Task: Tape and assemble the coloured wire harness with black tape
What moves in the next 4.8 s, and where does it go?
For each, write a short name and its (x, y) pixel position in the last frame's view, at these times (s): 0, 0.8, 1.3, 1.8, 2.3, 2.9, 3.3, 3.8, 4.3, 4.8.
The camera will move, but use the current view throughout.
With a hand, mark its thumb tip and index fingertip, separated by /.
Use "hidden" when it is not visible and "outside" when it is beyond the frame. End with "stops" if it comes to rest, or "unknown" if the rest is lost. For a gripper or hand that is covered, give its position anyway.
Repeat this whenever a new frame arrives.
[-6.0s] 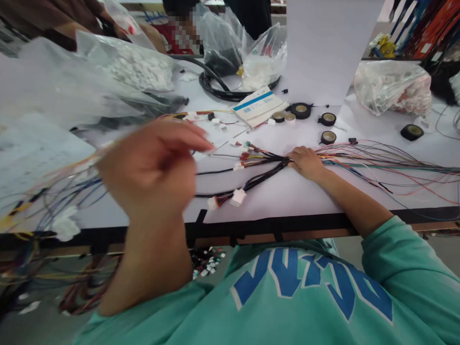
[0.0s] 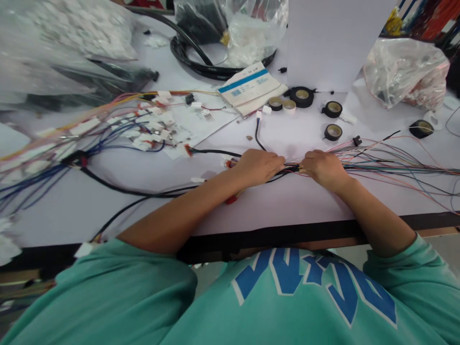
black tape roll: (333, 131) (333, 131) (333, 131) (332, 132) (283, 153) (286, 150) (283, 149) (284, 155) (280, 148) hidden
left hand: (283, 166)/(276, 170) (280, 167)/(274, 172) (281, 167)/(272, 171) (284, 168)/(275, 170) (272, 169)/(278, 156) (273, 167)/(279, 160) (274, 168)/(278, 163) (278, 168)/(278, 167) (276, 167)/(280, 166) (279, 168)/(281, 171)
right hand: (301, 169)/(302, 171) (307, 176)/(310, 164) (366, 165)/(357, 161) (333, 139)/(330, 134) (291, 158)/(281, 157) (288, 162)/(285, 164) (285, 163)/(282, 164) (290, 161)/(278, 163) (287, 159)/(277, 160) (279, 162)/(275, 165)

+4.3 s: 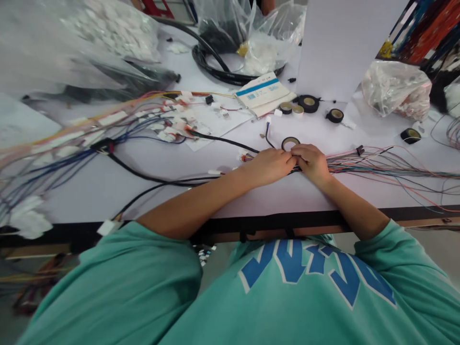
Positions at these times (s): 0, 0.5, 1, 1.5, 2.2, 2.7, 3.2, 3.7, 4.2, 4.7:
coloured wire harness with black branches: (297, 166) (302, 167) (298, 169) (279, 168) (282, 172) (291, 165) (292, 164) (289, 164) (296, 160) (295, 160)
black tape roll: (290, 145) hidden hidden hidden hidden hidden hidden hidden (330, 140) (329, 140)
right hand: (296, 156)/(286, 157) (289, 157)/(285, 161) (290, 162)/(281, 154) (289, 173)/(275, 173) (285, 182)/(281, 179) (298, 161)/(290, 157) (297, 158)/(293, 159) (283, 172)/(285, 180) (324, 137)/(319, 141) (328, 135)/(322, 130)

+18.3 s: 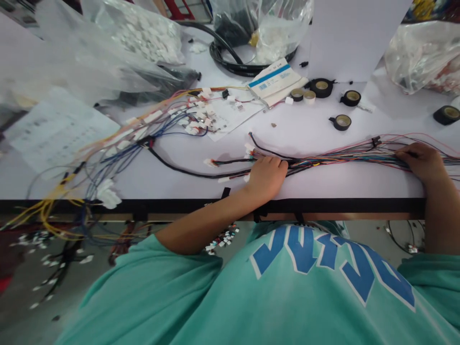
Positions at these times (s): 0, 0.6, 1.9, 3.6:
black tape roll: (342, 122) (342, 122) (300, 168) hidden
left hand: (281, 170)/(280, 169) (284, 161)/(287, 163) (284, 163)/(289, 158) unknown
right hand: (397, 156)/(395, 156) (375, 152)/(368, 150) (303, 162)/(306, 173) (283, 191)/(281, 186)

